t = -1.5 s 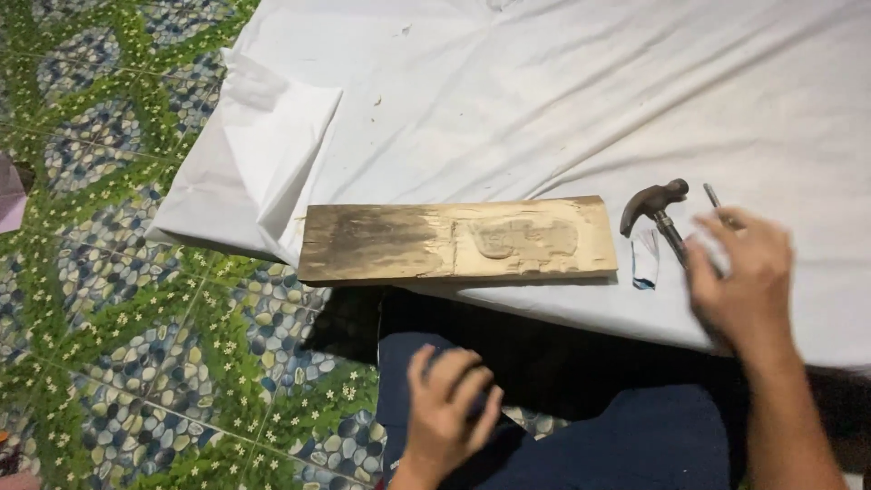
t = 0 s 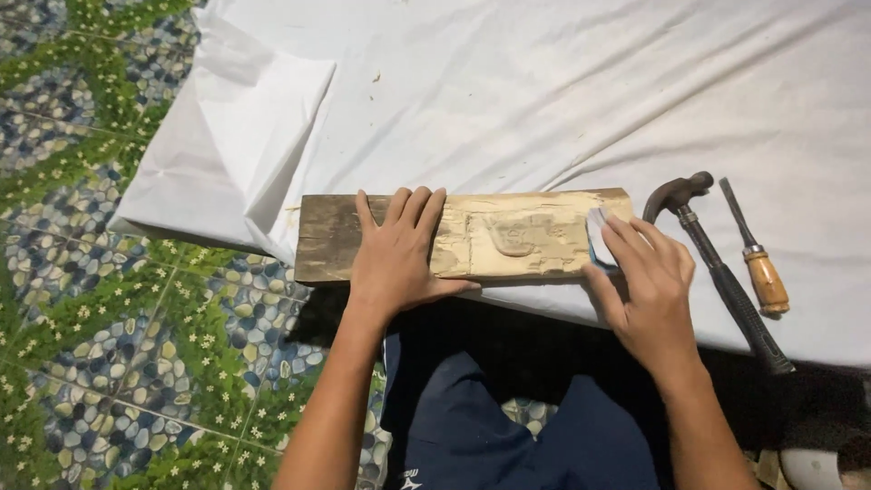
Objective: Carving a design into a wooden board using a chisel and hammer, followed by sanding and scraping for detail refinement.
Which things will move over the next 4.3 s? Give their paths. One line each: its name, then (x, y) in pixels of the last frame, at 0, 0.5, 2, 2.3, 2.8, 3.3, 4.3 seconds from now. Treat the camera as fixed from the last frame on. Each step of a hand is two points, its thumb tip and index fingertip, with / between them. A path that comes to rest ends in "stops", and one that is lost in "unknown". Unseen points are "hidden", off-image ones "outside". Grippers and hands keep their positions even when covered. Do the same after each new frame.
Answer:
folded sandpaper: (600, 238) (610, 222) hidden (616, 253) (614, 267) (625, 231) (590, 214)
carved wooden board: (463, 237) (475, 230) (483, 250) stops
left hand: (466, 291)/(442, 193) (475, 293)/(455, 189) (503, 315)/(458, 216) (501, 317)/(461, 214) (503, 316)/(455, 215) (493, 320)/(458, 213) (495, 311)/(453, 209)
right hand: (581, 264)/(601, 228) (604, 256)/(608, 224) (605, 262)/(610, 222) (614, 279)/(598, 236) (601, 278)/(581, 257) (614, 257)/(614, 240) (581, 233)/(576, 222)

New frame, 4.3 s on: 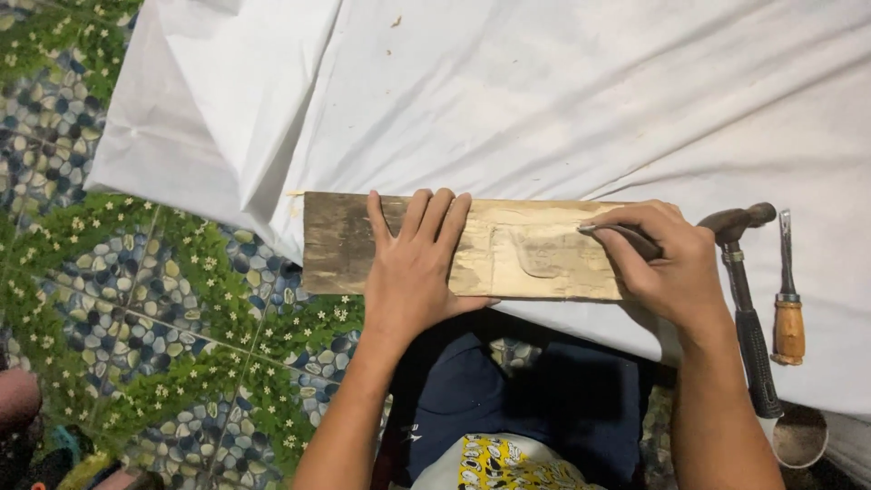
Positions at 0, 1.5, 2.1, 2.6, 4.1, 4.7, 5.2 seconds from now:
folded sandpaper: (619, 237) (568, 231) (539, 241) (541, 256) (532, 275) (529, 245) (538, 271)
carved wooden board: (490, 248) (491, 239) (499, 237) stops
left hand: (495, 303)/(457, 193) (481, 292)/(466, 189) (485, 293)/(471, 186) stops
right hand: (602, 236)/(599, 222) (545, 224)/(546, 220) (513, 238)/(517, 230) (511, 242)/(523, 243) (517, 257)/(524, 251) (523, 212)/(527, 237) (525, 245)/(538, 272)

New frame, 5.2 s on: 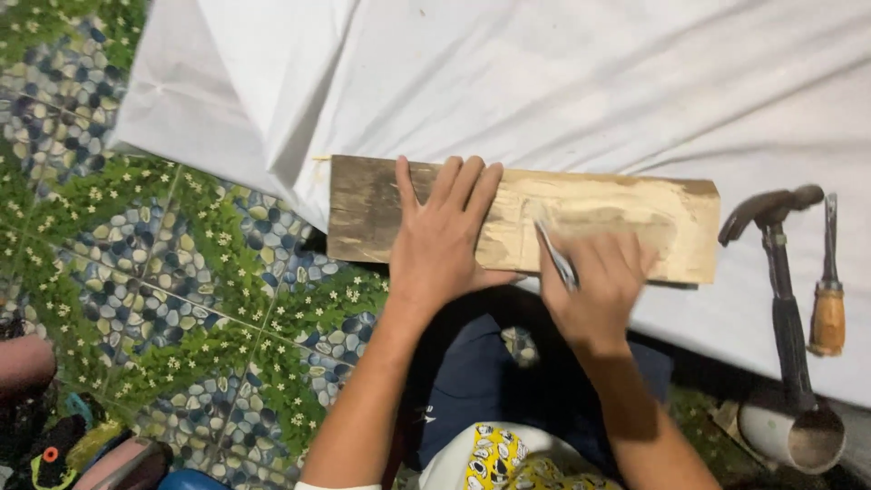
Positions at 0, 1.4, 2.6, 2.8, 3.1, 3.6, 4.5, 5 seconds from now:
folded sandpaper: (558, 256) (530, 257) (721, 325) (723, 322) (709, 301) (656, 225) (666, 226) (679, 248)
right hand: (545, 230)/(557, 257) (528, 276)/(528, 239) (725, 331)/(716, 301) (728, 332)/(718, 299) (713, 324)/(709, 285) (652, 243)/(661, 207) (675, 240)/(650, 218) (680, 259)/(676, 229)

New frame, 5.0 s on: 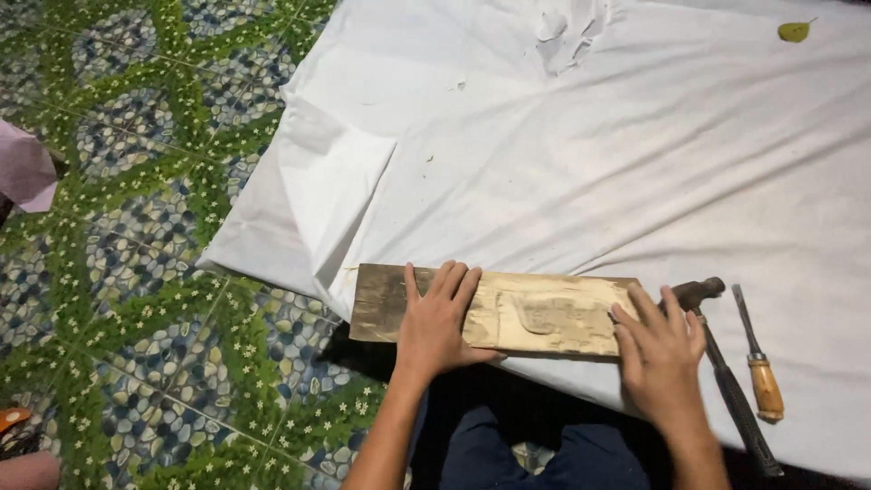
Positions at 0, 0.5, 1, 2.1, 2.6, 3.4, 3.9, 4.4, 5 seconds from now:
folded sandpaper: (616, 324) (629, 304) (617, 291) (616, 298) (634, 331) (605, 315) (567, 321) (528, 319) (523, 362)
carved wooden board: (501, 312) (505, 290) (500, 287) (502, 294) (502, 303) (499, 311) stops
left hand: (500, 356)/(475, 266) (500, 339)/(488, 250) (498, 335)/(485, 249) (496, 341)/(488, 255) (496, 355)/(491, 262) (508, 361)/(488, 267) (514, 363)/(490, 270) (510, 363)/(490, 274) (505, 364)/(490, 272)
right hand: (618, 333)/(613, 311) (627, 310)/(626, 290) (616, 299)/(621, 277) (611, 306)/(617, 283) (634, 349)/(634, 320) (602, 316)/(592, 299) (556, 318)/(547, 305) (521, 321)/(512, 297) (520, 364)/(512, 347)

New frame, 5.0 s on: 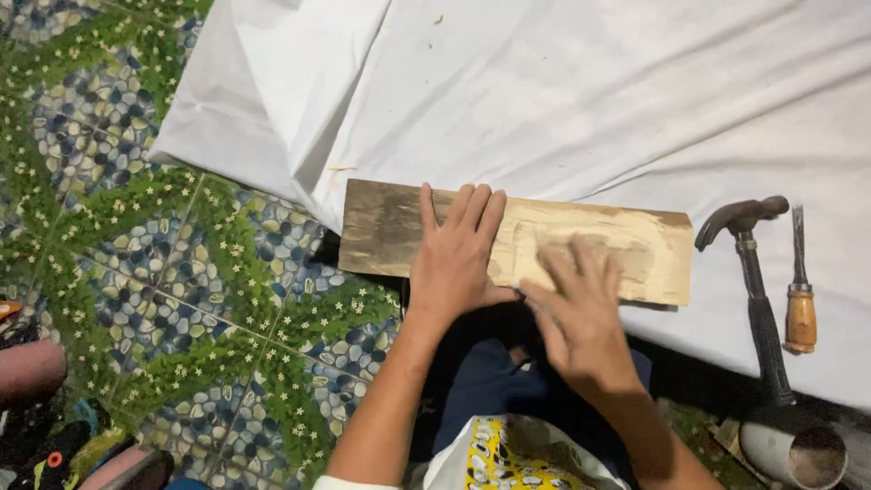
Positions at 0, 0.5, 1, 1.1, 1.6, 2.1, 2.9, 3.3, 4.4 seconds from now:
folded sandpaper: (532, 299) (529, 298) (548, 296) (553, 307) (572, 307) (620, 323) (572, 283) (552, 271) (540, 253)
left hand: (511, 297)/(501, 195) (512, 294)/(500, 195) (515, 293)/(499, 192) (516, 291)/(500, 191) (517, 295)/(503, 191) (529, 291)/(490, 184) (515, 287)/(497, 187) stops
right hand: (529, 302)/(521, 283) (522, 301)/(512, 279) (552, 305)/(534, 277) (556, 318)/(540, 296) (565, 290)/(545, 267) (600, 309)/(593, 291) (556, 282)/(558, 257) (541, 260)/(541, 256) (529, 231)/(533, 243)

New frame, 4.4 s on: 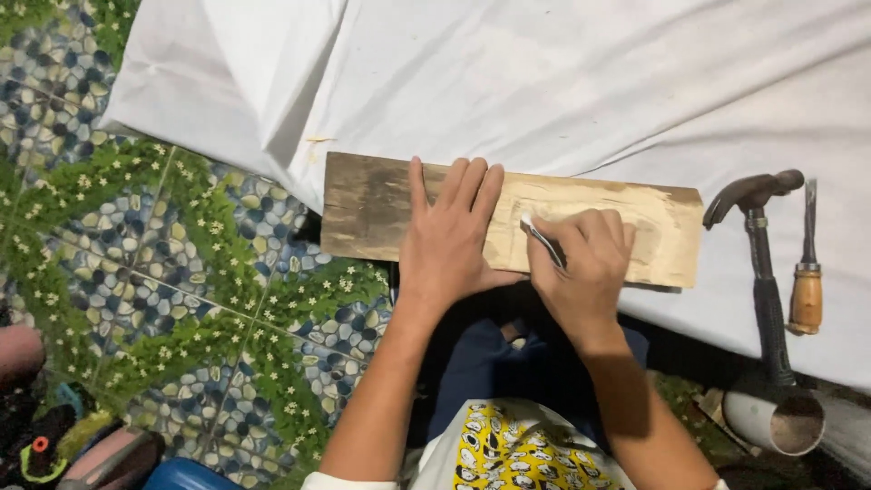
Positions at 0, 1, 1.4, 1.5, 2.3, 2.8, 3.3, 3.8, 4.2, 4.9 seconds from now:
folded sandpaper: (544, 241) (542, 237) (540, 237) (554, 262) (560, 248) (563, 233) (554, 215) (572, 225) (566, 225) (566, 231)
carved wooden board: (510, 220) (512, 220) (512, 216) (512, 212) (516, 203) (527, 194) (518, 182) (525, 181) (514, 177) (513, 182)
left hand: (516, 276)/(498, 169) (511, 272)/(497, 166) (512, 270)/(495, 162) (513, 267)/(496, 158) (512, 260)/(494, 150) (522, 246)/(488, 132) (525, 237)/(490, 117) (532, 237)/(490, 120) (525, 235)/(490, 120) (523, 241)/(492, 121)
right hand: (532, 217)/(538, 230) (534, 209)/(538, 230) (533, 214)/(538, 231) (543, 236)/(547, 248) (542, 231)/(554, 238) (557, 235)/(559, 220) (549, 216)/(550, 204) (566, 226)/(571, 218) (561, 228)/(562, 217) (557, 229)/(562, 226)

